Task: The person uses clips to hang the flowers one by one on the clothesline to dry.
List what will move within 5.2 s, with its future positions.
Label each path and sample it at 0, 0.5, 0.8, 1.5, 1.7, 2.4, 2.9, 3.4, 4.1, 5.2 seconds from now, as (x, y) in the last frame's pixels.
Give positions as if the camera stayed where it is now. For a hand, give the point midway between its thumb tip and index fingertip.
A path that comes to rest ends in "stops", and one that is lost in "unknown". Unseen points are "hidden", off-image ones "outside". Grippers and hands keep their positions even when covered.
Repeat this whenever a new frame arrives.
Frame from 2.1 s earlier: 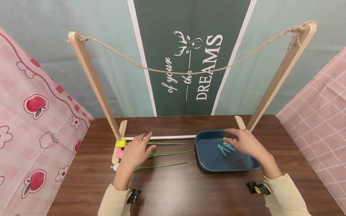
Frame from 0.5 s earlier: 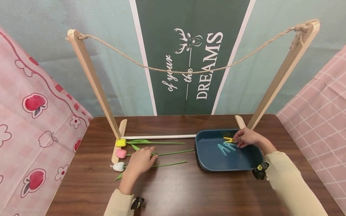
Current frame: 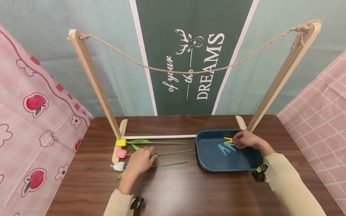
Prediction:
light blue clothespin: (230, 147) (230, 147) (231, 148) (232, 146) (232, 145) (220, 140) (206, 142) (194, 147) (188, 150) (186, 148)
left hand: (159, 153) (159, 152) (159, 152) (158, 151) (158, 151) (166, 148) (175, 148) (183, 150) (185, 153) (183, 152)
right hand: (239, 144) (240, 144) (241, 143) (241, 138) (241, 137) (229, 133) (215, 135) (202, 140) (196, 143) (197, 143)

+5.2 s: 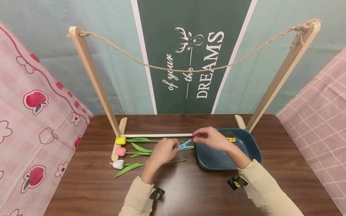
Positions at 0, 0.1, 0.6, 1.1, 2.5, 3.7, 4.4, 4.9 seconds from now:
light blue clothespin: (186, 146) (186, 146) (186, 146) (186, 145) (186, 144) (192, 140) (195, 140) (195, 141)
left hand: (182, 150) (182, 149) (181, 148) (182, 149) (183, 148) (166, 149) (156, 160) (155, 164)
right hand: (197, 140) (197, 142) (195, 145) (195, 145) (197, 145) (203, 139) (206, 140) (206, 141)

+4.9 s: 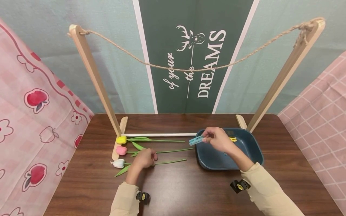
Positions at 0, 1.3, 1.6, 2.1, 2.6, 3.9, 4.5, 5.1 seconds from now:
white tulip with green stem: (149, 164) (148, 163) (148, 162) (149, 160) (150, 156) (155, 140) (156, 135) (158, 130)
left hand: (156, 163) (156, 163) (156, 161) (157, 159) (157, 155) (161, 138) (160, 133) (161, 129)

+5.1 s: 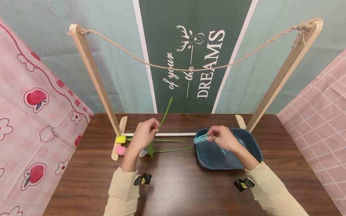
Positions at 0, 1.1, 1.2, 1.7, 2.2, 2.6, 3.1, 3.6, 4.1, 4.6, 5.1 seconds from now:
light blue clothespin: (201, 139) (201, 139) (201, 139) (202, 139) (201, 140) (201, 140) (201, 139) (201, 134) (199, 125) (197, 119) (194, 116)
white tulip with green stem: (157, 130) (162, 113) (161, 111) (161, 106) (162, 101) stops
left hand: (161, 129) (164, 113) (164, 111) (164, 105) (165, 100) (165, 97) unknown
right hand: (212, 139) (212, 139) (212, 139) (213, 140) (212, 140) (213, 140) (213, 140) (213, 135) (211, 125) (208, 118) (206, 115)

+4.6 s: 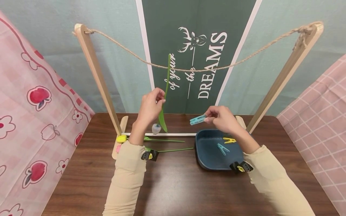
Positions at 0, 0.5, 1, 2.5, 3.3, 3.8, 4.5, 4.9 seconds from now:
light blue clothespin: (198, 120) (196, 117) (192, 109) (185, 85) (184, 74) (184, 68) stops
right hand: (209, 120) (207, 116) (203, 108) (197, 82) (197, 70) (197, 65) (196, 61) (195, 61)

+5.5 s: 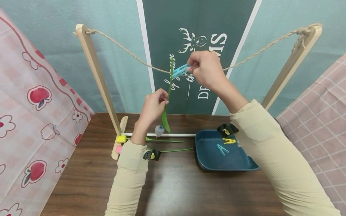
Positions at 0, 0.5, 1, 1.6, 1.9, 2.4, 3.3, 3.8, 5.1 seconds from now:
left hand: (170, 99) (170, 100) (170, 100) (170, 100) (170, 100) (169, 101) (169, 102) (166, 103) (161, 110)
right hand: (194, 65) (193, 68) (192, 68) (189, 67) (191, 66) (200, 71) (205, 89) (209, 91) (223, 111)

